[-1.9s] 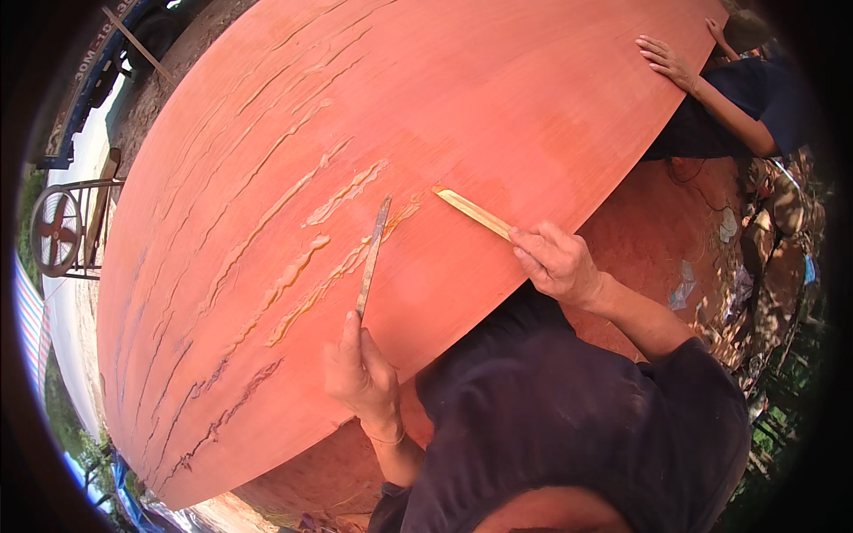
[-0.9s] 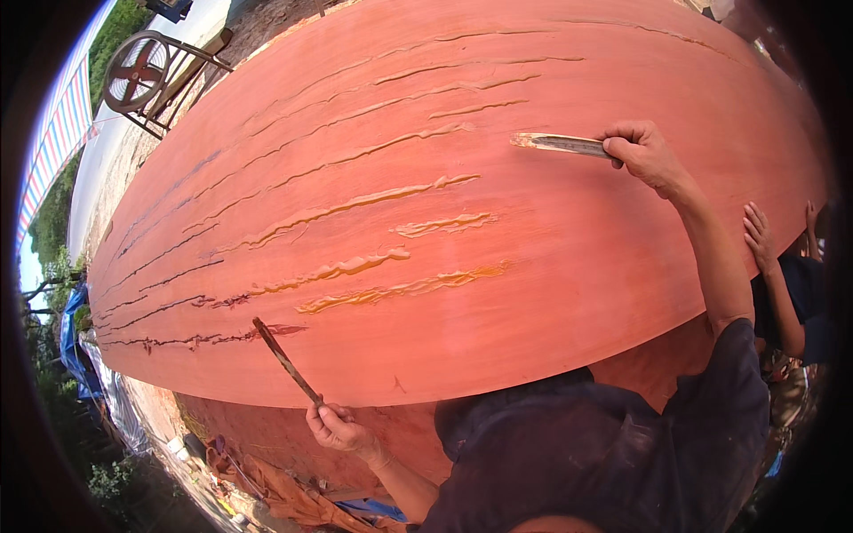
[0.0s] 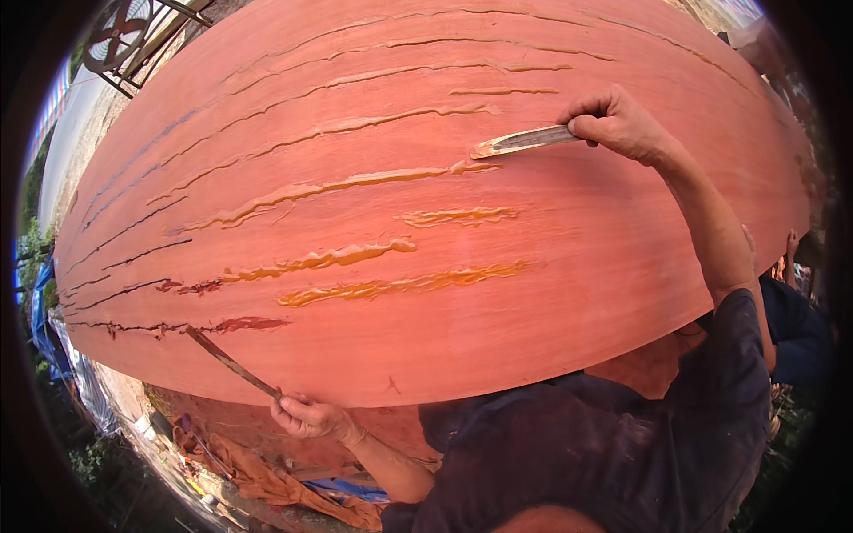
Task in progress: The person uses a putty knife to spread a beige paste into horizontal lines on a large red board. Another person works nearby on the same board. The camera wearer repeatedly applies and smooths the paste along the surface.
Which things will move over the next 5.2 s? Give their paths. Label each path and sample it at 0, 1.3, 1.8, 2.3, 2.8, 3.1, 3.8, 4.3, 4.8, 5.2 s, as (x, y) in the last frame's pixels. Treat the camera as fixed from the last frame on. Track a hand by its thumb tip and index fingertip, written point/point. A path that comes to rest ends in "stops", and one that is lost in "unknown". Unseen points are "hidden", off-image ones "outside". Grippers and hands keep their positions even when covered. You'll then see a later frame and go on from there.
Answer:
pale bamboo spatula: (530, 139) (413, 147) (336, 136) (482, 287) (337, 330) (330, 333) (338, 351) (308, 354) (352, 362) (394, 277)
dark stained flat stick: (236, 366) (248, 358) (246, 352) (235, 350) (201, 376) (220, 358) (201, 332) (201, 331) (203, 327) (213, 323)
left hand: (279, 401)/(275, 389) (286, 397)/(284, 383) (282, 397)/(282, 381) (278, 391)/(275, 376) (242, 411)/(242, 397) (249, 404)/(248, 391) (231, 376)/(232, 363) stops
right hand: (574, 125)/(560, 127) (453, 123)/(441, 129) (375, 114)/(370, 117) (531, 282)/(521, 275) (389, 338)/(371, 328) (387, 343)/(360, 341) (396, 366)/(359, 360) (366, 365)/(332, 362) (398, 375)/(377, 363) (436, 287)/(423, 273)

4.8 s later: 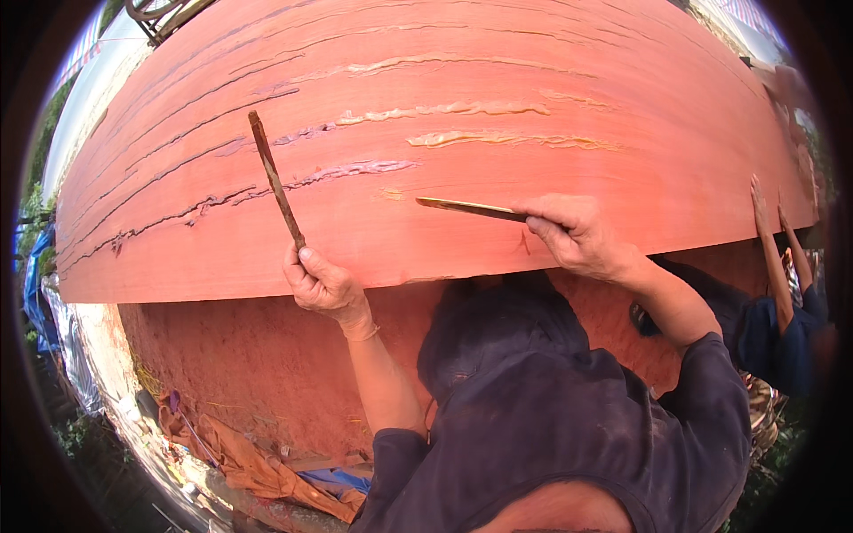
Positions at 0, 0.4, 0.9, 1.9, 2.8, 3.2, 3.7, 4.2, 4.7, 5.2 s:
pale bamboo spatula: (482, 209) (529, 132) (466, 100) (382, 91) (531, 77) (508, 67) (487, 63) (447, 64) (375, 71) (459, 179)
dark stained flat stick: (277, 187) (289, 186) (288, 193) (283, 203) (282, 212) (283, 215) (287, 217) (290, 217) (284, 214) (288, 201)
left hand: (299, 250)/(300, 239) (302, 252)/(301, 239) (304, 257)/(305, 247) (302, 265)/(299, 253) (300, 271)/(295, 262) (302, 273)/(297, 263) (305, 274)/(302, 261) (307, 274)/(304, 262) (304, 273)/(300, 259) (306, 266)/(302, 256)
right hand: (534, 219)/(514, 205) (571, 134)/(552, 132) (507, 94)/(495, 94) (430, 79)/(409, 80) (571, 76)/(559, 81) (543, 62)/(537, 68) (523, 56)/(514, 62) (486, 52)/(477, 60) (414, 56)/(405, 65) (526, 171)/(503, 162)

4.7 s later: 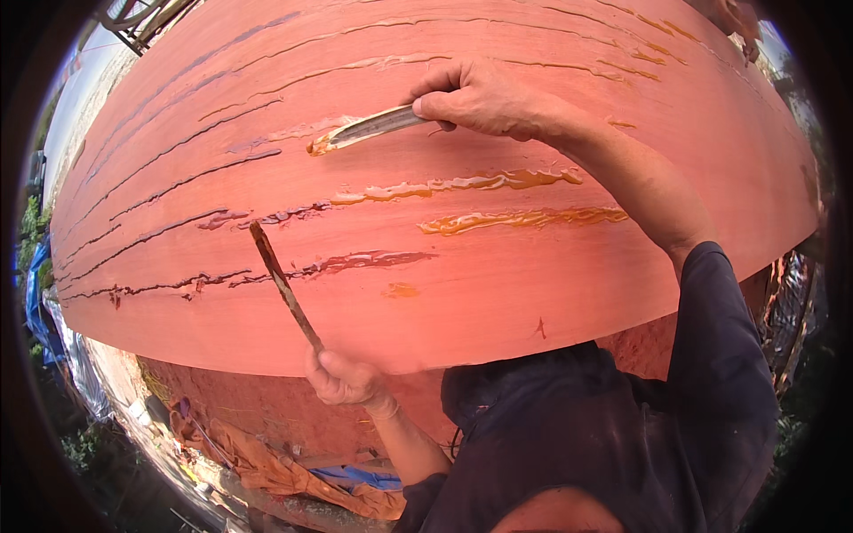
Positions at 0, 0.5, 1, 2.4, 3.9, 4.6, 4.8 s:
pale bamboo spatula: (373, 127) (477, 266) (479, 267) (469, 299) (446, 317) (521, 305) (511, 307)
right hand: (423, 108)/(409, 114) (551, 261)/(528, 253) (546, 274)/(516, 272) (526, 323)/(503, 309) (494, 360)/(480, 332) (562, 324)/(538, 314) (556, 331)/(543, 312)

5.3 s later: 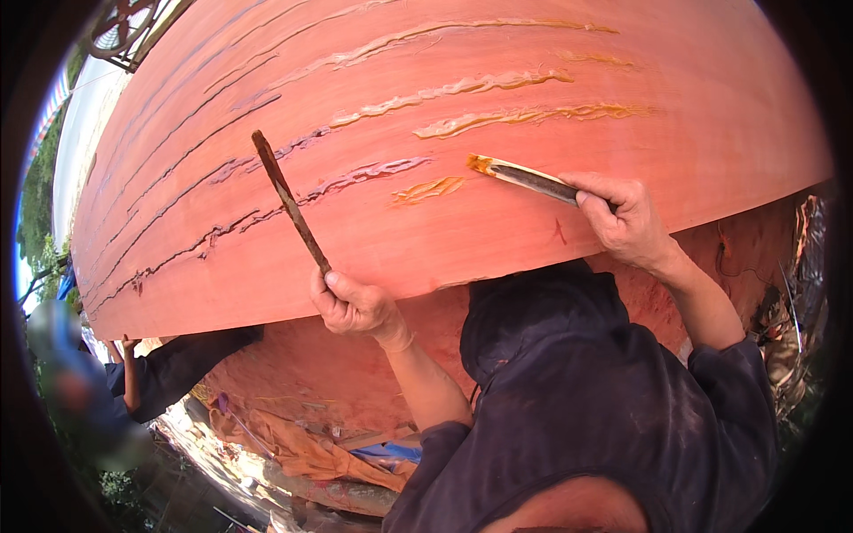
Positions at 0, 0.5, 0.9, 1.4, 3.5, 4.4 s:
pale bamboo spatula: (533, 179) (477, 182) (447, 205) (459, 209) (714, 166) (638, 20)
dark stained flat stick: (292, 207) (295, 206) (293, 207) (288, 207) (787, 147) (553, 183)
left hand: (323, 276)/(317, 260) (327, 277)/(320, 261) (328, 276)/(321, 261) (322, 274)/(316, 258) (802, 263)/(772, 205) (589, 242)/(577, 229)
right hand: (587, 194)/(563, 182) (534, 181)/(512, 175) (515, 225)/(478, 208) (520, 227)/(481, 210) (735, 190)/(721, 181) (667, 22)/(655, 22)

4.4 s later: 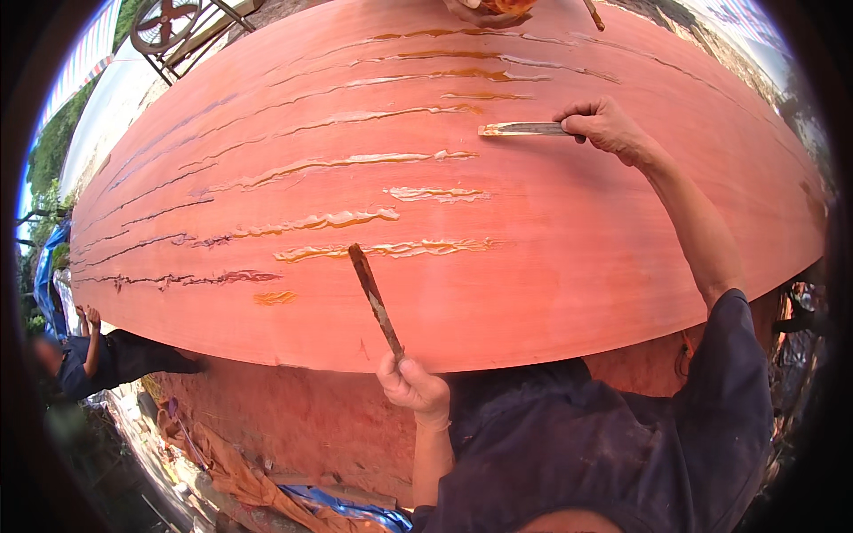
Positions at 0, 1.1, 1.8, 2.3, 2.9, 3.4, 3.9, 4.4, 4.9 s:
pale bamboo spatula: (530, 129) (459, 138) (394, 139) (352, 144) (310, 144) (510, 226) (474, 279) (356, 278) (332, 291)
dark stained flat stick: (377, 306) (401, 300) (414, 304) (426, 294) (428, 294) (353, 319) (222, 362) (209, 340) (213, 337)
left hand: (399, 362)/(395, 348) (412, 354)/(408, 343) (417, 354)/(413, 343) (423, 350)/(416, 338) (421, 350)/(414, 338) (394, 376)/(393, 357) (278, 389)/(274, 376) (256, 358)/(254, 349) (260, 357)/(259, 348)
right hand: (566, 127)/(556, 127) (497, 124)/(489, 129) (426, 124)/(423, 129) (379, 128)/(378, 130) (343, 129)/(339, 130) (549, 215)/(538, 217) (517, 272)/(510, 273) (388, 268)/(384, 267) (389, 292)/(366, 286)

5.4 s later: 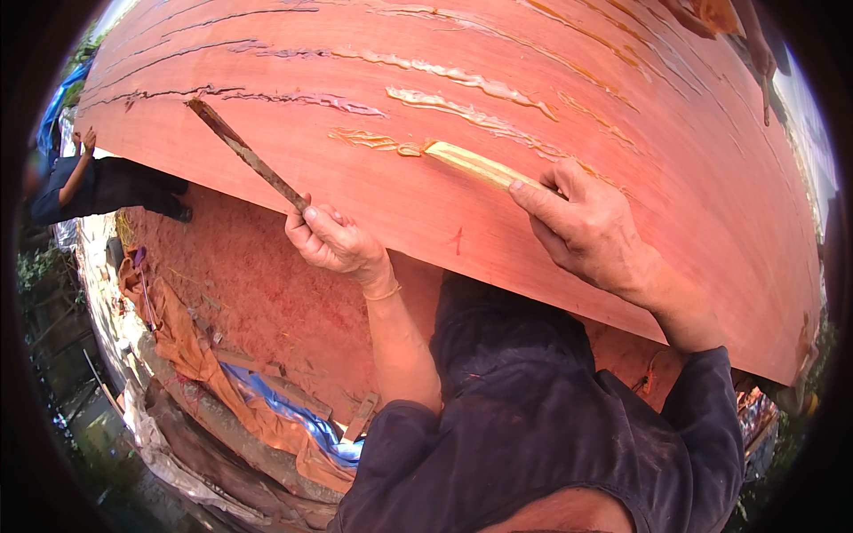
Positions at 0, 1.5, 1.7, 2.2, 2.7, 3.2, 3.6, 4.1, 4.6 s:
pale bamboo spatula: (482, 168) (425, 183) (446, 194) (508, 210) (469, 207) (459, 140) (479, 159) (532, 187) (523, 185)
dark stained flat stick: (251, 157) (232, 142) (238, 137) (253, 120) (250, 125) (253, 121) (249, 121) (254, 118) (256, 115)
left hand: (303, 207)/(306, 194) (306, 169)/(305, 159) (309, 168)/(308, 158) (317, 165)/(318, 155) stops
right hand: (539, 214)/(520, 194) (466, 250)/(456, 205) (474, 249)/(470, 207) (535, 251)/(520, 222) (497, 259)/(491, 223) (535, 163)/(494, 141) (563, 183)/(522, 162) (589, 235)/(565, 206) (580, 234)/(556, 206)

